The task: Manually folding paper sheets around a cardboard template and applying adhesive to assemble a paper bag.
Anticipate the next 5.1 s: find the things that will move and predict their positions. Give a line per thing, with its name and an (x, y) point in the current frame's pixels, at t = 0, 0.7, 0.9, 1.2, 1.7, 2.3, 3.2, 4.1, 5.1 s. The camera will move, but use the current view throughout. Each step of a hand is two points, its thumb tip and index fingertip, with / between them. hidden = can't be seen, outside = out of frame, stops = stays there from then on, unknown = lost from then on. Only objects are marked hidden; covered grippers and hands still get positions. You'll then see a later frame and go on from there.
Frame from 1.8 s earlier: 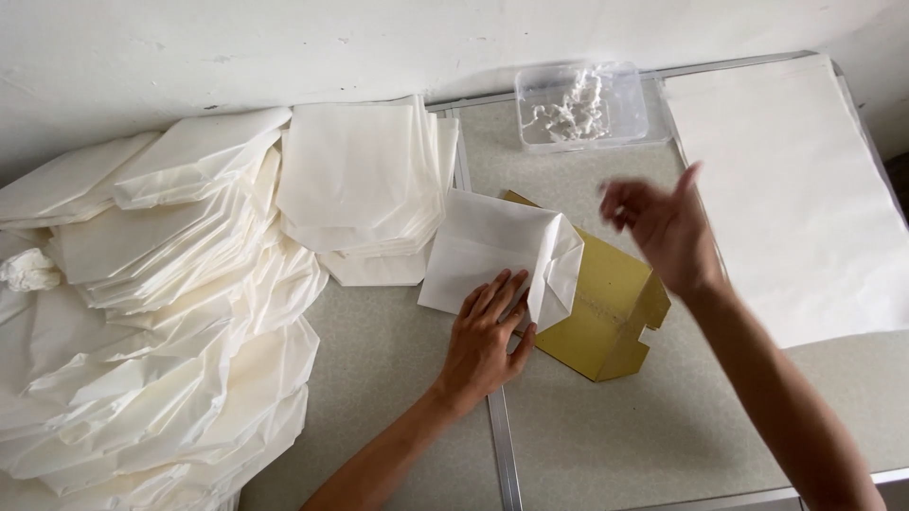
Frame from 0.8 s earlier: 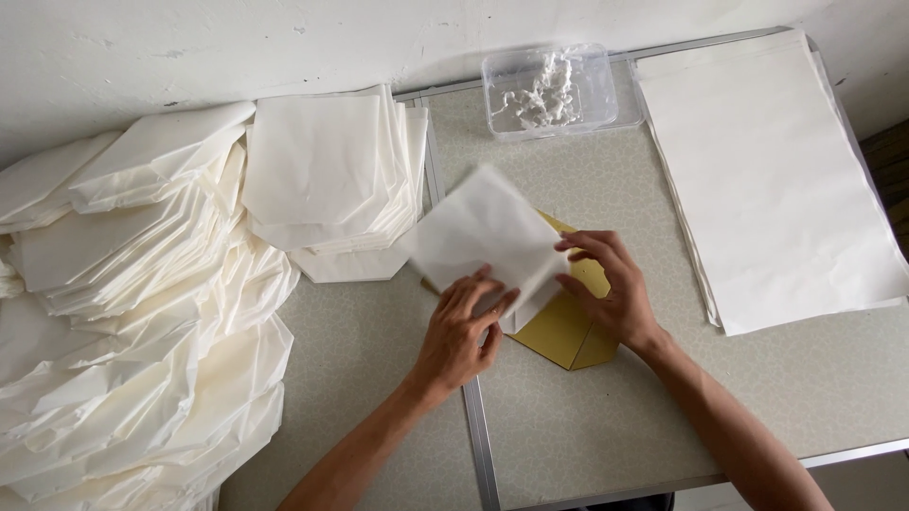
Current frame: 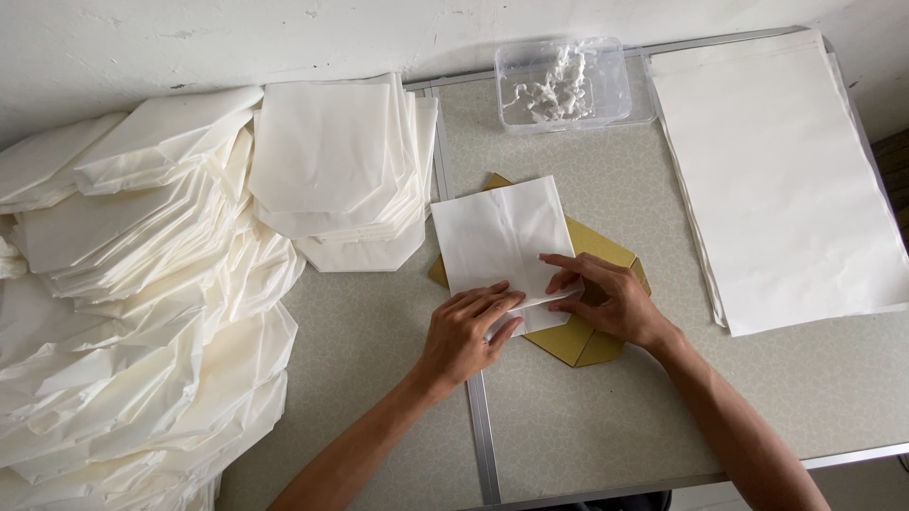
left hand: (520, 318)/(526, 298) (500, 298)/(507, 293) (520, 317)/(509, 301) (519, 319)/(501, 313) (520, 320)/(506, 297) (517, 309)/(516, 279) (524, 328)/(529, 305) (525, 324)/(551, 304) (528, 326)/(537, 321)
right hand: (554, 306)/(544, 259) (539, 307)/(538, 273) (542, 305)/(527, 297) (539, 307)/(522, 304) (546, 295)/(530, 299) (522, 312)/(515, 260) (545, 315)/(530, 247) (568, 283)/(575, 220) (549, 311)/(570, 218)

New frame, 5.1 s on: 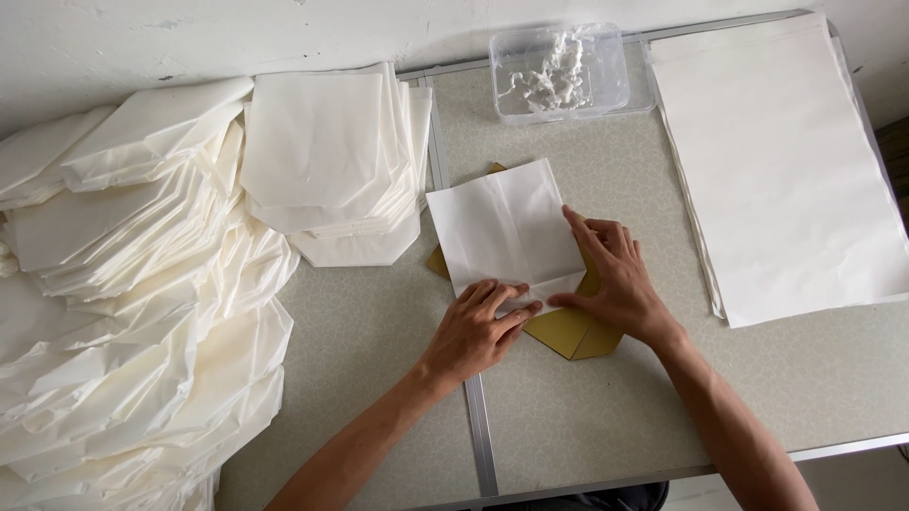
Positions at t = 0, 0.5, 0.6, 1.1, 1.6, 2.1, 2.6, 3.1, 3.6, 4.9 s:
left hand: (526, 319)/(534, 313) (525, 320)/(535, 316) (524, 319)/(532, 316) (526, 322)/(529, 321) (525, 322)/(531, 318) (523, 324)/(528, 320) (524, 323)/(533, 319) (524, 318)/(521, 316) (523, 318)/(518, 322) (521, 322)/(530, 316)
right hand: (547, 303)/(568, 209) (540, 285)/(570, 205) (534, 281)/(567, 201) (538, 281)/(575, 199) (559, 290)/(579, 197) (537, 282)/(571, 201) (542, 280)/(578, 198) (544, 304)/(571, 201) (530, 294)/(571, 200) (565, 272)/(590, 197)

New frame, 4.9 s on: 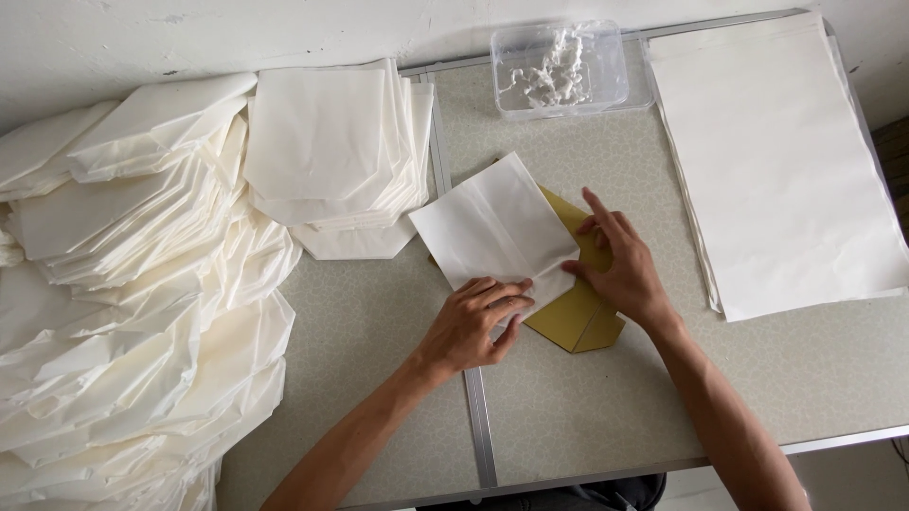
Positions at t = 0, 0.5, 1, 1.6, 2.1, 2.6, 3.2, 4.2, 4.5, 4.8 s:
left hand: (520, 315)/(529, 310) (520, 325)/(534, 289) (534, 322)/(530, 263) stops
right hand: (564, 267)/(588, 193) (585, 236)/(605, 182) (519, 291)/(562, 198) (535, 264)/(581, 186) (532, 268)/(568, 191) (551, 269)/(583, 188) (532, 286)/(573, 191) (524, 324)/(555, 202) (556, 269)/(596, 183) (555, 258)/(585, 183)

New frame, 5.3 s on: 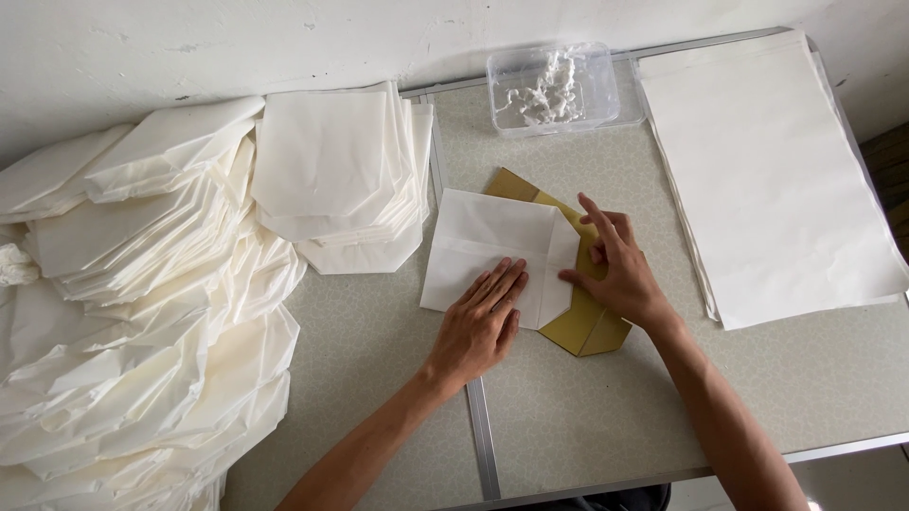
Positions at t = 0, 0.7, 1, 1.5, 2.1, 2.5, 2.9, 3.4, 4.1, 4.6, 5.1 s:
right hand: (562, 273)/(584, 198) (542, 272)/(578, 194) (529, 328)/(557, 212) (528, 319)/(562, 208) (549, 271)/(575, 197) (540, 316)/(560, 214) (551, 269)/(573, 199) (546, 274)/(572, 199) (548, 304)/(574, 203) (543, 272)/(568, 201) (530, 300)/(564, 204)

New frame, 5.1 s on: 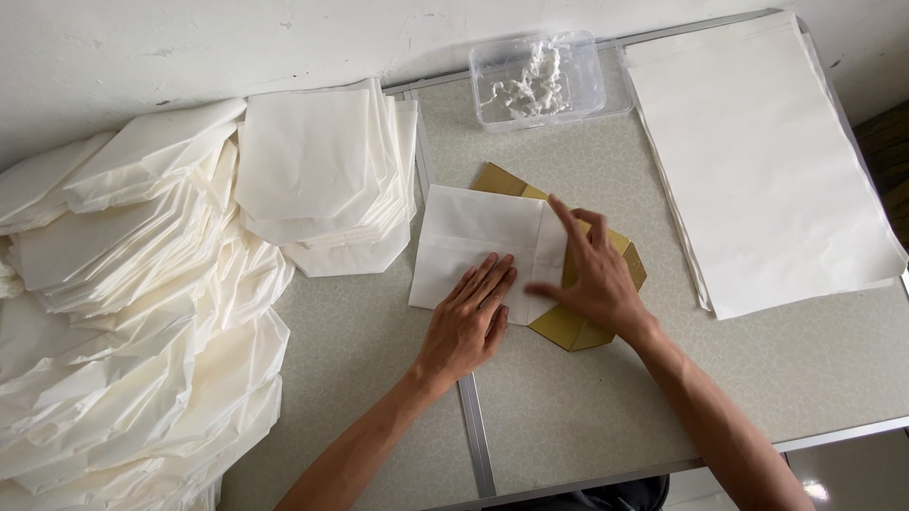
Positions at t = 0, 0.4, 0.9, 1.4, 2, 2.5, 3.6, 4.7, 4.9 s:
white paper bag: (490, 254) (488, 254) (491, 254) (485, 257) (491, 276) (501, 271) (484, 259) (489, 245) (490, 247)
left hand: (504, 309)/(518, 273) (505, 309)/(518, 273) (524, 331)/(520, 273) (491, 314)/(494, 310) (483, 193)/(487, 179) (540, 298)/(543, 258) (545, 324)/(559, 285) (541, 316)/(546, 288) (544, 317)/(545, 293)
right hand: (520, 296)/(552, 197) (519, 327)/(545, 206) (550, 279)/(573, 192) (586, 245)/(581, 197) (600, 238)/(591, 190) (563, 261)/(572, 203) (554, 277)/(555, 211) (549, 270)/(571, 194) (545, 272)/(569, 191)

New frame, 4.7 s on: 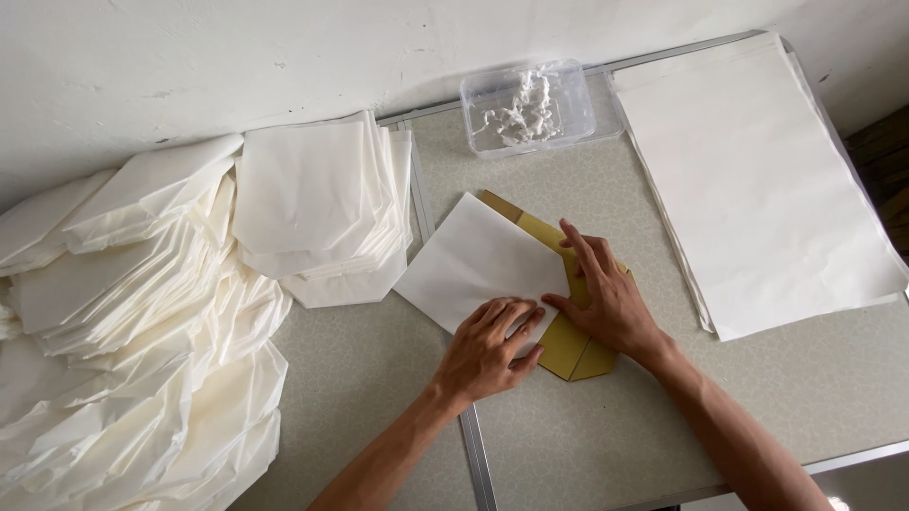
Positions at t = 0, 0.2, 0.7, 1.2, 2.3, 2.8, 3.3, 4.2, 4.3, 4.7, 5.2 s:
white paper bag: (486, 273) (487, 274) (486, 274) (485, 273) (504, 268) (507, 267) stops
left hand: (540, 344)/(545, 315) (543, 344)/(544, 320) (545, 345)/(545, 320) (539, 339)/(528, 292) (533, 330)/(530, 323) (535, 329)/(528, 316) (538, 336)/(523, 274) (548, 341)/(549, 308) stops
right hand: (547, 296)/(565, 221) (543, 298)/(564, 217) (555, 269)/(584, 200) (532, 314)/(558, 215) (541, 302)/(546, 236) (532, 311)/(560, 219) (539, 334)/(551, 228) (556, 299)/(598, 202) (542, 307)/(579, 211) (574, 296)/(622, 193) (569, 291)/(600, 203)

